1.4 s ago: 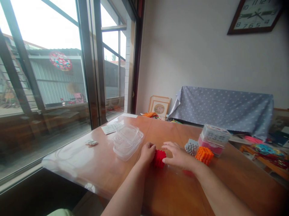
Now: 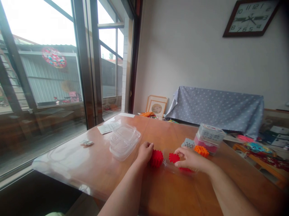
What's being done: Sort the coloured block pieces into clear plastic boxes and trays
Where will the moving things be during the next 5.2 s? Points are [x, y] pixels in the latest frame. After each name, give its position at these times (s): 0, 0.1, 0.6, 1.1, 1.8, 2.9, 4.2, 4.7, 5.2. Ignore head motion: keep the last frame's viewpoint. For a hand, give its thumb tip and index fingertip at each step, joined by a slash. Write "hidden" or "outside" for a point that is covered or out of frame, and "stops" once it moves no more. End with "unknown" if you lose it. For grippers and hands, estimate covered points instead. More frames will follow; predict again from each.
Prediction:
red toothed block piece: [157, 154] [157, 154] [157, 154] [157, 154] [171, 152] [171, 161] [171, 161] [171, 161] hidden
red toothed block piece: hidden hidden hidden hidden [157, 155] [157, 155] [185, 156] [183, 163] hidden
right hand: [177, 164]/[176, 157] [177, 167]/[175, 159] [174, 163]/[173, 157] [159, 161]/[157, 148] [172, 158]/[172, 150] [167, 155]/[167, 151] [187, 162]/[185, 156] [189, 167]/[187, 161] [165, 158]/[165, 152]

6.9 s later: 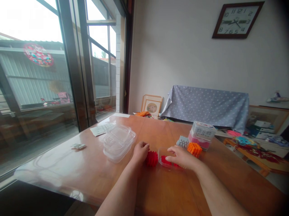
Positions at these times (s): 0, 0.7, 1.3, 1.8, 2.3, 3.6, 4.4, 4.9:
red toothed block piece: [152, 155] [152, 154] [176, 152] [177, 160] [178, 159] hidden hidden hidden
red toothed block piece: hidden hidden [152, 156] [152, 156] [152, 156] [152, 156] [169, 155] [178, 159]
left hand: [148, 145]/[148, 147] [149, 144]/[148, 147] [148, 140]/[148, 146] stops
right hand: [166, 159]/[167, 152] [152, 161]/[150, 154] [175, 156]/[173, 150] [181, 160]/[178, 156] [179, 162]/[181, 161] [153, 165]/[155, 158] [171, 160]/[171, 152] [182, 150]/[183, 154]

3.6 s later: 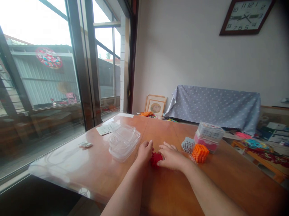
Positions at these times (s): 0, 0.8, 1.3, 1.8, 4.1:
red toothed block piece: [157, 157] [174, 156] [184, 161] [184, 161] hidden
red toothed block piece: hidden [156, 157] [156, 157] [156, 157] [181, 155]
left hand: [153, 140]/[153, 147] [153, 140]/[153, 147] [154, 141]/[153, 147] [157, 142]/[154, 148] [185, 162]/[184, 155]
right hand: [158, 165]/[160, 158] [177, 162]/[176, 153] [188, 152]/[189, 156] [193, 154]/[200, 163] [199, 148]/[195, 159]

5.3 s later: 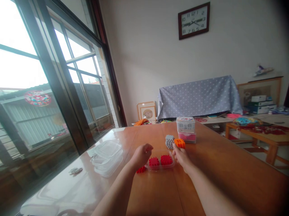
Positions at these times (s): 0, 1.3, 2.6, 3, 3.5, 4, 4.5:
red toothed block piece: [141, 169] [150, 155] [153, 161] [153, 161] hidden hidden hidden
red toothed block piece: hidden [141, 170] [139, 164] [146, 153] [165, 155] [166, 158] [166, 158]
left hand: [149, 152]/[153, 151] [149, 160]/[150, 152] [139, 171]/[140, 161] [149, 156]/[147, 152] [168, 161]/[164, 154] [158, 155]/[163, 152] [139, 163]/[140, 156]

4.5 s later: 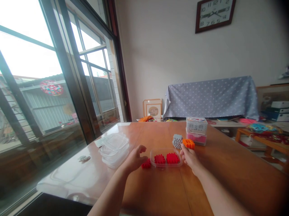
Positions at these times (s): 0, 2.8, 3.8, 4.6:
red toothed block piece: hidden [146, 163] [164, 151] [160, 159]
left hand: [145, 159]/[146, 151] [145, 154]/[148, 152] [164, 155]/[164, 150] [159, 154]/[162, 151]

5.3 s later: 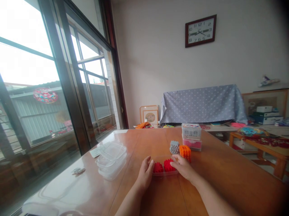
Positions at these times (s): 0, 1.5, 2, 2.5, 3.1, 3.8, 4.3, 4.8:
clear plastic lid: [112, 154] [112, 154] [112, 154] [111, 157] [111, 157] [115, 152] [145, 152] [159, 154]
right hand: [171, 162]/[171, 158] [176, 158]/[176, 162] [178, 158]/[178, 161] [178, 159]/[178, 162] [178, 159]/[178, 160] [178, 159]/[178, 160] [178, 158]/[178, 162] [178, 154]/[176, 159]

